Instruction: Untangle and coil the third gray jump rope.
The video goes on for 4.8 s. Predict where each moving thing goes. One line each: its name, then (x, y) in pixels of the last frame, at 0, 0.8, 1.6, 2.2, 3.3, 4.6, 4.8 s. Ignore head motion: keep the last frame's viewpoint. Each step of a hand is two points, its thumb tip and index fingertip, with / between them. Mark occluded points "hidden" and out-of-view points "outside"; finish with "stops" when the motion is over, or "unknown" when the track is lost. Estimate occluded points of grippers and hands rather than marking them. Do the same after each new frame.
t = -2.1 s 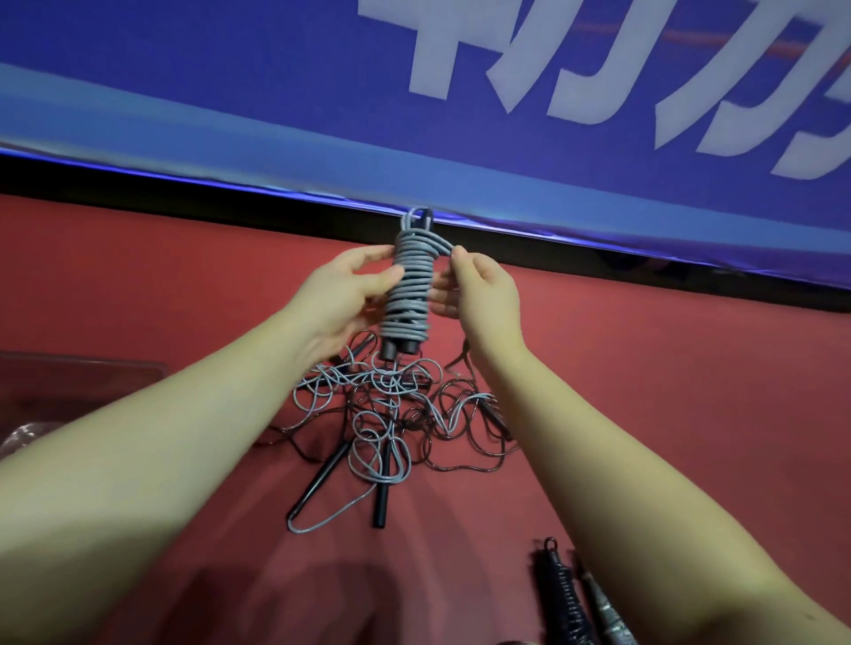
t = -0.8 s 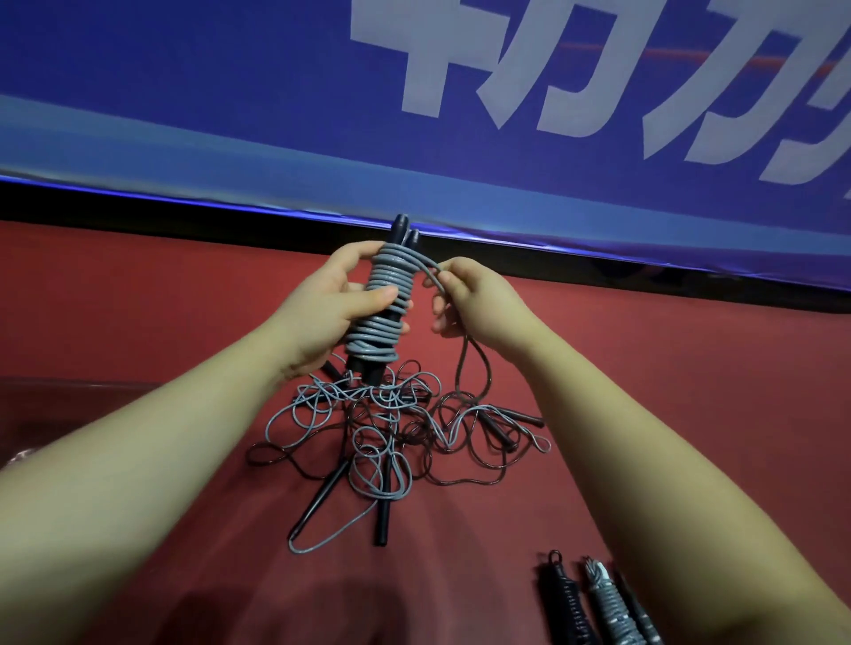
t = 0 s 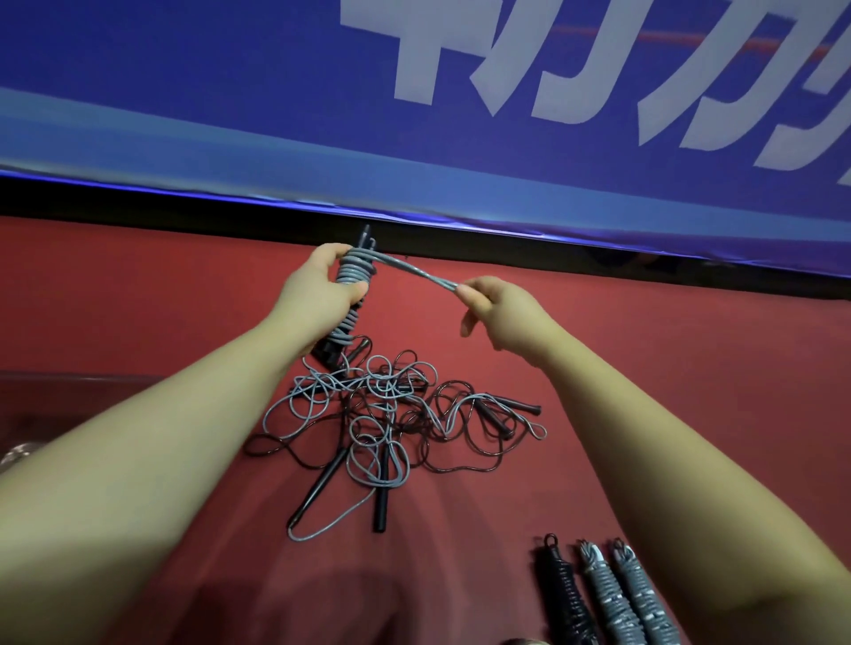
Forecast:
gray jump rope with black handles: (350, 287) (328, 330) (332, 326) (337, 335) (459, 447) (458, 420) (448, 407)
left hand: (361, 284)/(354, 247) (343, 318)/(337, 285) (345, 312)/(337, 279) (348, 322)/(340, 286) (479, 447)/(490, 394) (463, 435)/(470, 396) (453, 419)/(457, 385)
right hand: (453, 288)/(451, 289) (442, 334)/(433, 321) (478, 272)/(482, 284) (526, 225)/(513, 251) (469, 285)/(470, 298) (467, 278)/(496, 294) (507, 236)/(494, 250)

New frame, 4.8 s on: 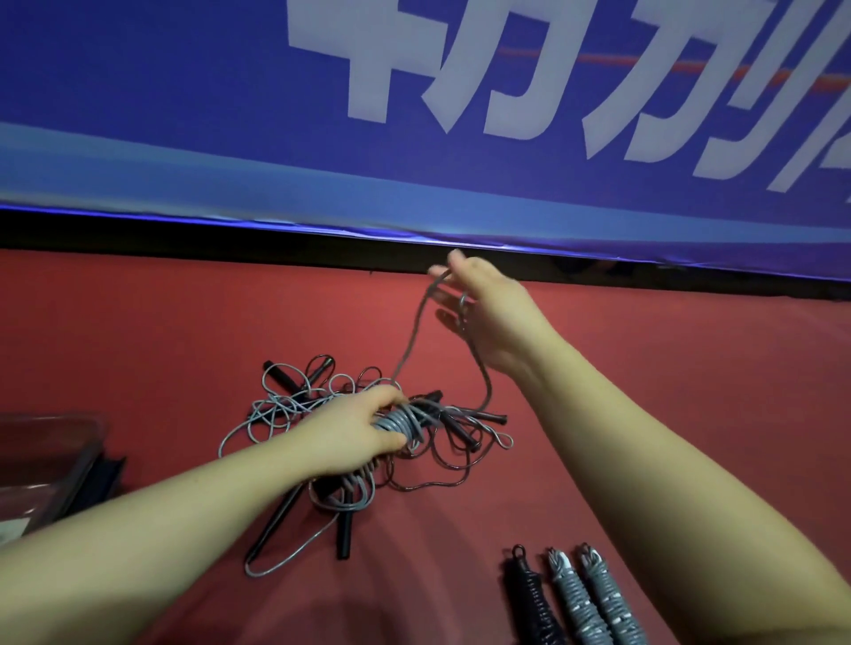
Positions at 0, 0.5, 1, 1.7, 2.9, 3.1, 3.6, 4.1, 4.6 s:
gray jump rope with black handles: (396, 427) (319, 321) (422, 369) (366, 350) (417, 325) (375, 335) (385, 365) (399, 351) (423, 331)
left hand: (404, 438)/(409, 403) (336, 319)/(332, 271) (418, 386)/(453, 323) (380, 346)/(386, 297) (429, 344)/(424, 281) (384, 351)/(376, 302) (400, 370)/(386, 323) (412, 351)/(403, 300) (431, 358)/(450, 283)
right hand: (445, 253)/(433, 268) (447, 266)/(462, 296) (451, 357)/(445, 359) (452, 263)/(441, 269) (457, 298)/(431, 324) (468, 294)/(455, 309) (421, 302)/(434, 298) (459, 300)/(460, 306) (426, 309)/(421, 308)

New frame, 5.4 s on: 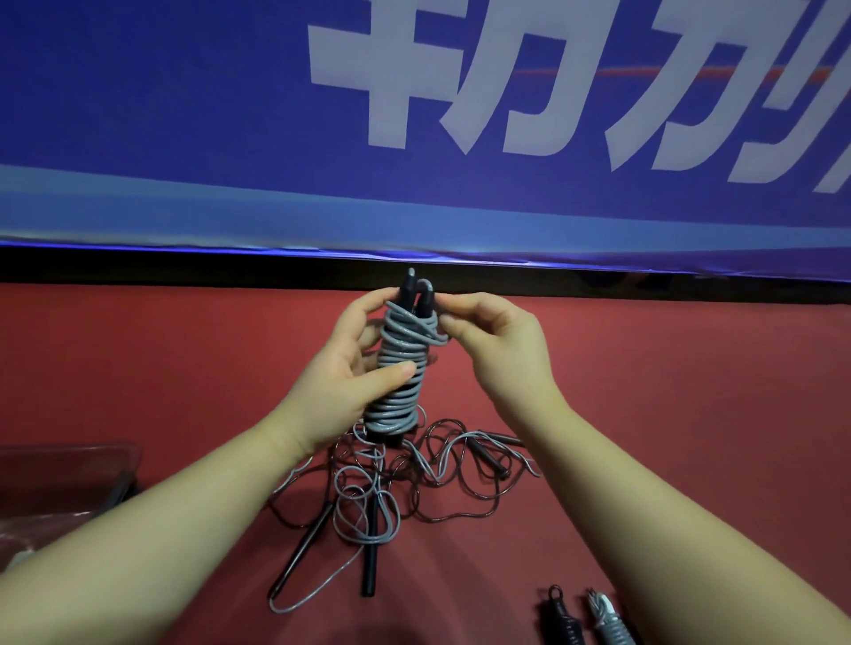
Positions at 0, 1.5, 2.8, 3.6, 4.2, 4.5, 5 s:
gray jump rope with black handles: (402, 364) (400, 404) (396, 403) (411, 432) (403, 397) (404, 404) (400, 397)
left hand: (409, 373)/(407, 303) (419, 389)/(433, 330) (418, 391)/(425, 344) (402, 371)/(425, 343) (388, 342)/(387, 337) (365, 346)/(376, 348) (381, 338)/(367, 341)
right hand: (440, 320)/(430, 296) (435, 348)/(444, 340) (430, 376)/(431, 368) (426, 369)/(459, 357) (378, 396)/(399, 354) (387, 398)/(401, 352) (395, 379)/(409, 317)

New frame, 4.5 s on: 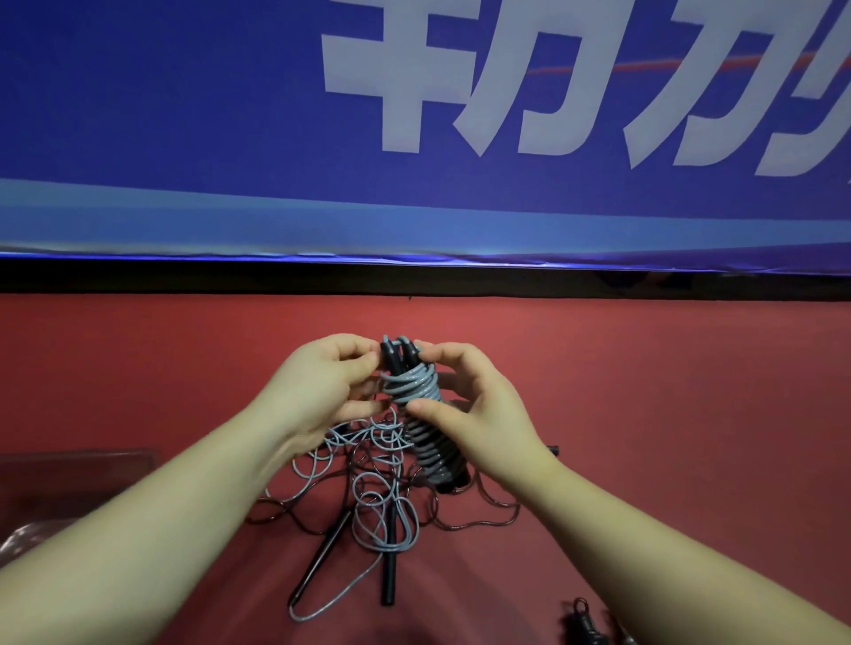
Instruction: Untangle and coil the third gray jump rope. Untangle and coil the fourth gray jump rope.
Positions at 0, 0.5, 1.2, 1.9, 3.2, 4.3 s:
gray jump rope with black handles: (423, 412) (415, 407) (428, 409) (520, 545) outside outside
gray jump rope with black handles: (379, 521) (379, 521) (379, 521) (379, 521) (379, 521) (363, 531)
left hand: (382, 352)/(393, 354) (398, 345)/(385, 348) (392, 353)/(389, 351) (508, 533)/(499, 525) (466, 582)/(461, 570) (305, 547)/(309, 546)
right hand: (405, 406)/(419, 359) (413, 386)/(427, 323) (425, 394)/(441, 334) (495, 507)/(512, 498) (518, 582)/(525, 546) (367, 516)/(375, 514)

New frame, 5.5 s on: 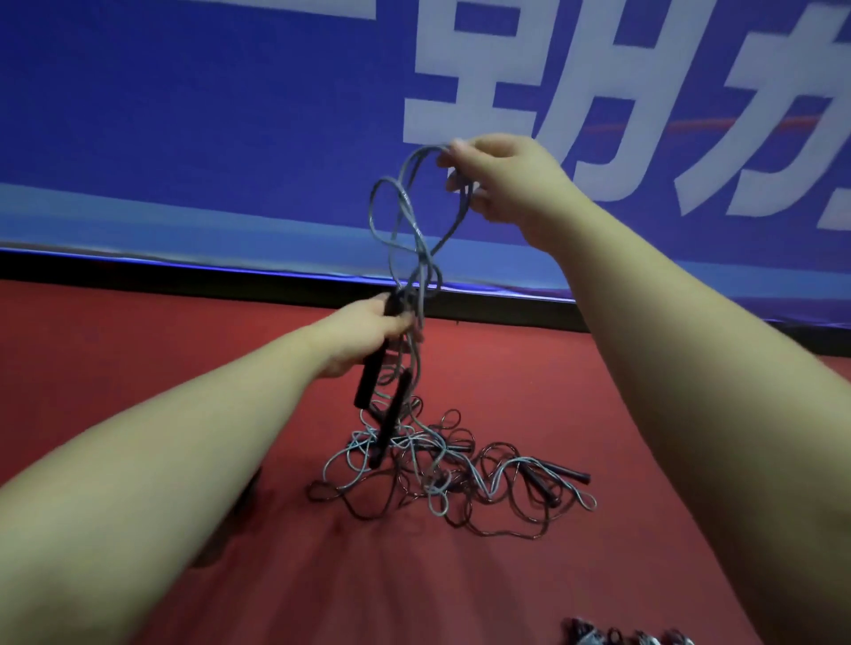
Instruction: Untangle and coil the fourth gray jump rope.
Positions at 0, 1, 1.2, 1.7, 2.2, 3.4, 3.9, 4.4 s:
gray jump rope with black handles: (406, 306) (335, 387) (361, 399) (356, 414) (366, 414) (375, 456) (383, 495) (370, 481)
left hand: (415, 316)/(420, 318) (327, 390)/(342, 388) (364, 404)/(376, 400) (363, 398)/(369, 399) (363, 372)/(372, 373) (329, 450)/(319, 477) (343, 467)/(350, 458) (368, 416)/(374, 430)
right hand: (451, 141)/(438, 164) (407, 272)/(406, 304) (382, 281)/(388, 310) (480, 365)/(490, 355) (392, 445)/(398, 420) (514, 400)/(511, 418) (460, 405)/(460, 422) (412, 387)/(417, 391)

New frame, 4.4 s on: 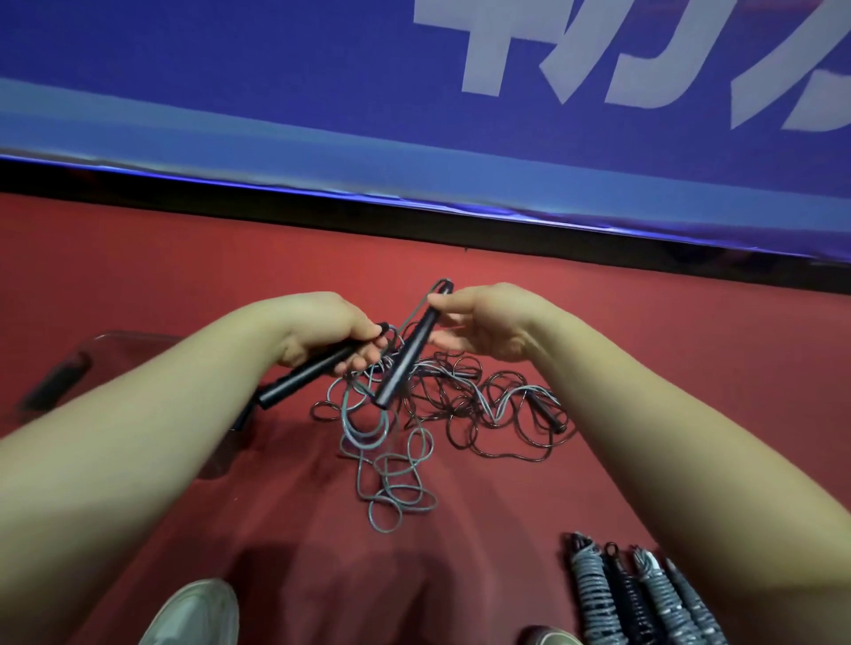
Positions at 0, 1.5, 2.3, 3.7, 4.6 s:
gray jump rope with black handles: (379, 399) (444, 284) (441, 285) (396, 335) (428, 355)
left hand: (375, 334)/(382, 348) (315, 206)/(316, 201) (386, 259)/(391, 264) (309, 307)/(315, 306) (419, 367)/(419, 371)
right hand: (425, 302)/(431, 306) (563, 398)/(574, 414) (476, 347)/(489, 353) (489, 385)/(488, 396) (447, 329)/(452, 365)

